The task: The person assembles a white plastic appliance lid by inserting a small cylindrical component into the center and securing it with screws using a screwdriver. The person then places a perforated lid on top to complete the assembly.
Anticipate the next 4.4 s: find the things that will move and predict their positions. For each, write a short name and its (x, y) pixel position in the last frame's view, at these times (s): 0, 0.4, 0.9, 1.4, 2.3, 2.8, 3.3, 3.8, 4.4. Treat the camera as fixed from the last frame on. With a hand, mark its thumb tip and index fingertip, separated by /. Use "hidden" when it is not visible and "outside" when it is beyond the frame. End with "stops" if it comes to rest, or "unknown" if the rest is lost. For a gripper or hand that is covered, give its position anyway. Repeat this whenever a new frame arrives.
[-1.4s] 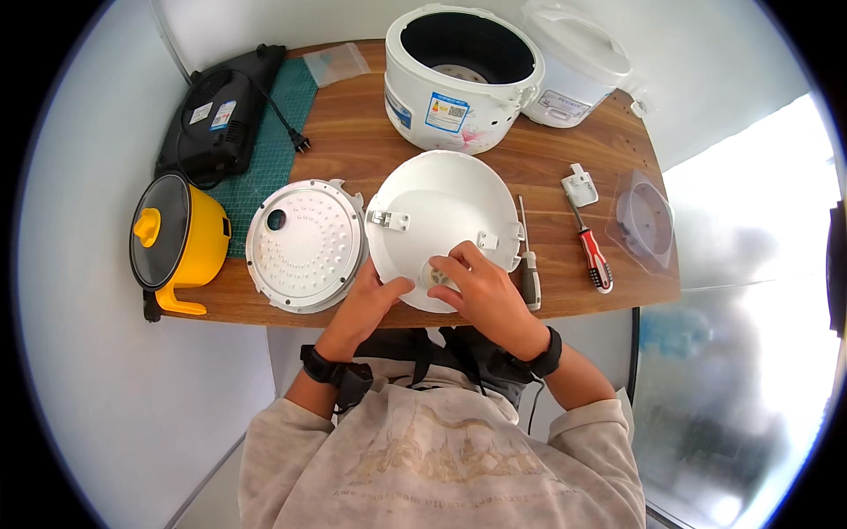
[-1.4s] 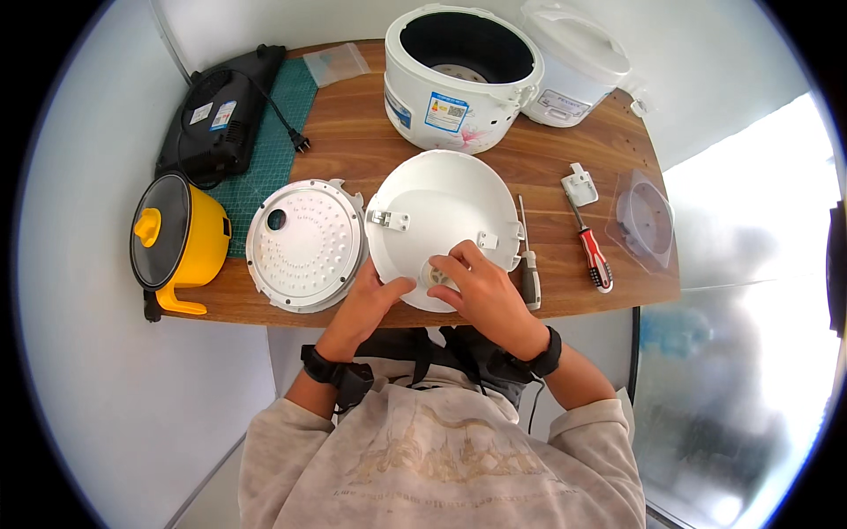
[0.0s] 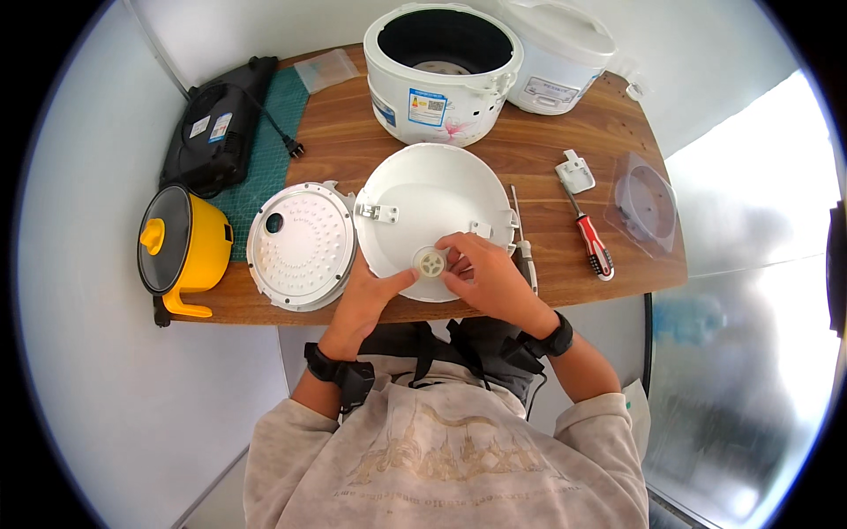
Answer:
right hand: (444, 280)/(439, 248) (436, 286)/(429, 255) (432, 280)/(429, 255) (427, 282)/(431, 257) (432, 283)/(427, 258) (438, 263)/(441, 260) (438, 255)/(441, 254) (440, 252)/(439, 252) (446, 249)/(448, 241)

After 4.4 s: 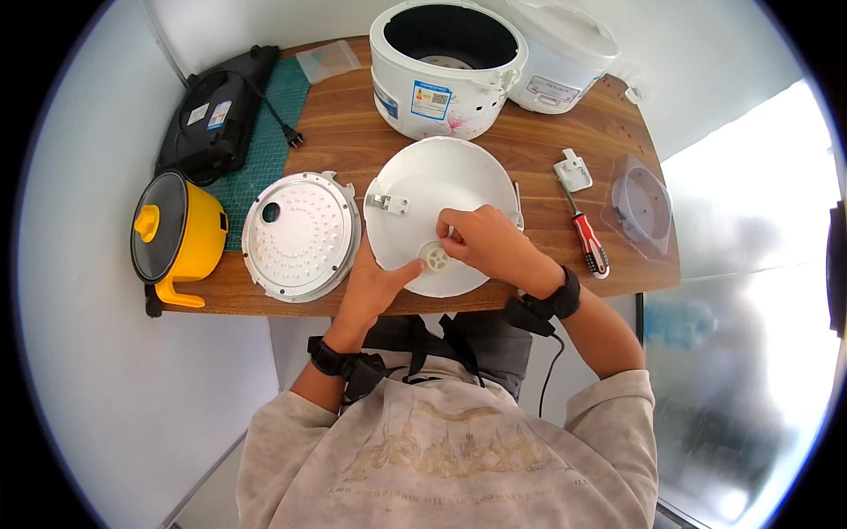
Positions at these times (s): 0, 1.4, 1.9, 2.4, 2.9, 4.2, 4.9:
white plastic rice cooker lid: (441, 216) (430, 209) (426, 207) (427, 208) (433, 208) (427, 179) (427, 180)
small cylindrical steam valve: (435, 258) (432, 249) (430, 247) (431, 248) (434, 250) (437, 238) (437, 242)
right hand: (445, 242)/(447, 234) (439, 285)/(433, 272) (437, 282)/(426, 264) (435, 283)/(422, 259) (441, 303)/(427, 281) (447, 251)/(463, 218) (447, 258)/(460, 225)

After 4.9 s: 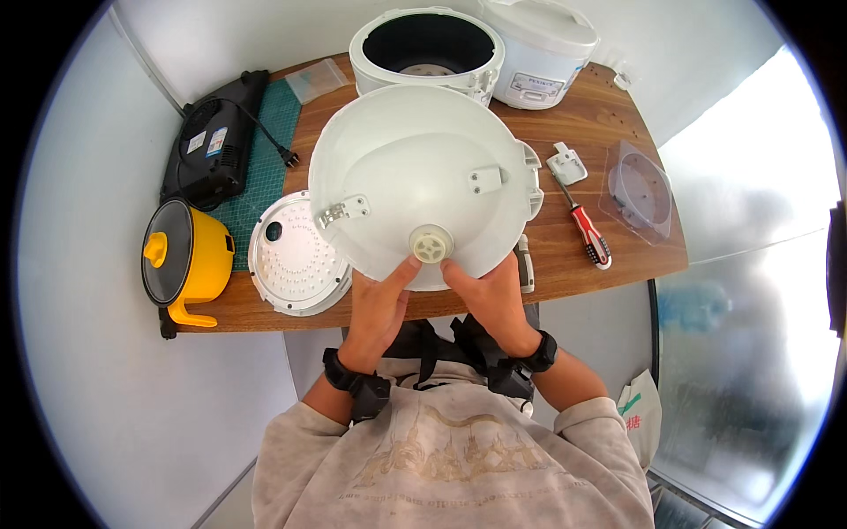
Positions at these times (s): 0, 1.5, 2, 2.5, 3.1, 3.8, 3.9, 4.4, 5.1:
white plastic rice cooker lid: (420, 188) (419, 187) (419, 201) (443, 233) stops
small cylindrical steam valve: (429, 246) (433, 243) (419, 256) (439, 274) stops
round perforated inner lid: (303, 253) (303, 253) (303, 253) (303, 253) (305, 253) (305, 254) (307, 254) (289, 250) (357, 285)
left hand: (417, 258)/(394, 222) (419, 259)/(396, 223) (404, 266)/(388, 231) (376, 263)/(380, 251) (263, 249)/(250, 233) (257, 239)/(253, 231) (257, 239)/(253, 231) (234, 240)/(220, 224) (282, 317)/(228, 284)
right hand: (443, 261)/(455, 229) (444, 254)/(453, 221) (465, 267)/(481, 225) (502, 274)/(509, 240) (498, 271)/(505, 237) (520, 292)/(538, 243) (519, 293)/(538, 244) (513, 296)/(526, 254) (510, 271)/(509, 234)

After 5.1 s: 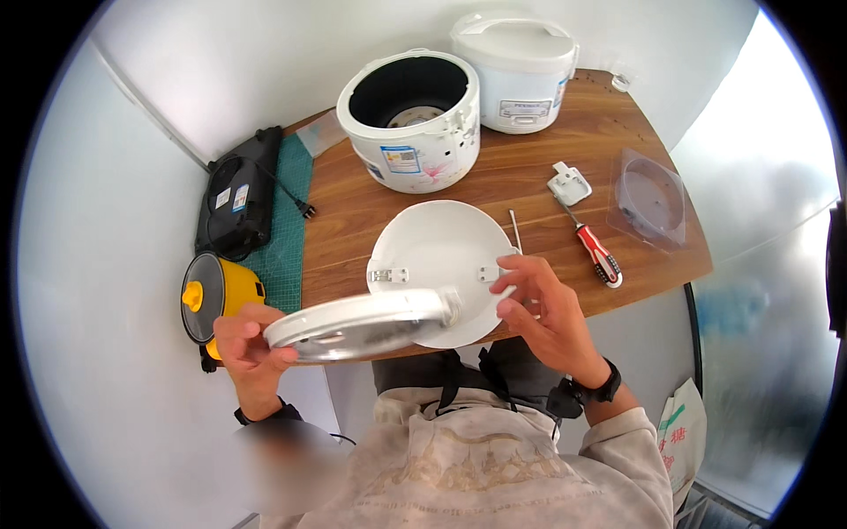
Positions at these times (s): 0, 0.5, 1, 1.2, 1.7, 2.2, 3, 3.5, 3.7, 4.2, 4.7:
round perforated inner lid: (360, 327) (404, 330) (415, 360) (423, 375) (434, 336) (483, 281) (446, 272) stops
left hand: (297, 355)/(251, 329) (321, 346)/(276, 308) (350, 413)/(328, 390) (368, 437)/(363, 430) (413, 420)/(444, 419) (349, 301)/(341, 280) (392, 286)/(381, 253) (394, 289)/(381, 256) (391, 285)/(380, 255) (384, 275)/(376, 253) (381, 270)/(370, 246)
right hand: (500, 305)/(498, 269) (491, 320)/(489, 302) (501, 347)/(495, 323) (516, 348)/(501, 341) (518, 329)/(521, 290) (556, 302)/(570, 261) (522, 279)/(534, 241) (515, 281)/(529, 245) (515, 279)/(527, 245) (505, 277)/(524, 247) (500, 279)/(522, 252)

